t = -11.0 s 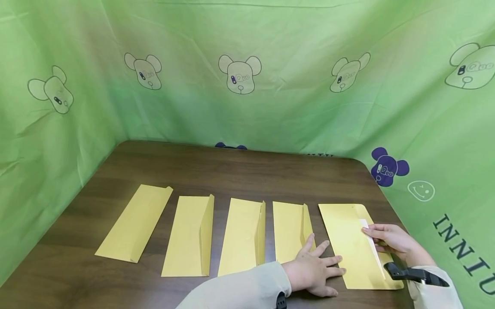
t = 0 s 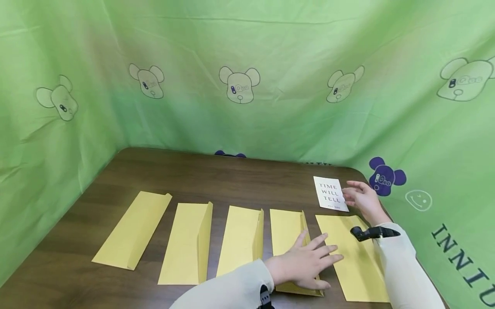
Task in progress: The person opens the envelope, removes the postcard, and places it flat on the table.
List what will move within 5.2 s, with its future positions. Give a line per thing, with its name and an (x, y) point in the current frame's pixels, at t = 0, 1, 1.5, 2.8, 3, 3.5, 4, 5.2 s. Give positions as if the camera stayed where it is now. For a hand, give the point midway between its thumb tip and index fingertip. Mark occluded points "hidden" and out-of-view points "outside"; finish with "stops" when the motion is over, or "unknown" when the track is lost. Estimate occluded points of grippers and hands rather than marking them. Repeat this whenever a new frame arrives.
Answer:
left hand: (350, 272) (307, 247) (301, 255) (301, 257) unknown
right hand: (357, 186) (336, 214) (326, 231) (315, 241) (317, 241) (331, 242) (334, 245) (324, 245)

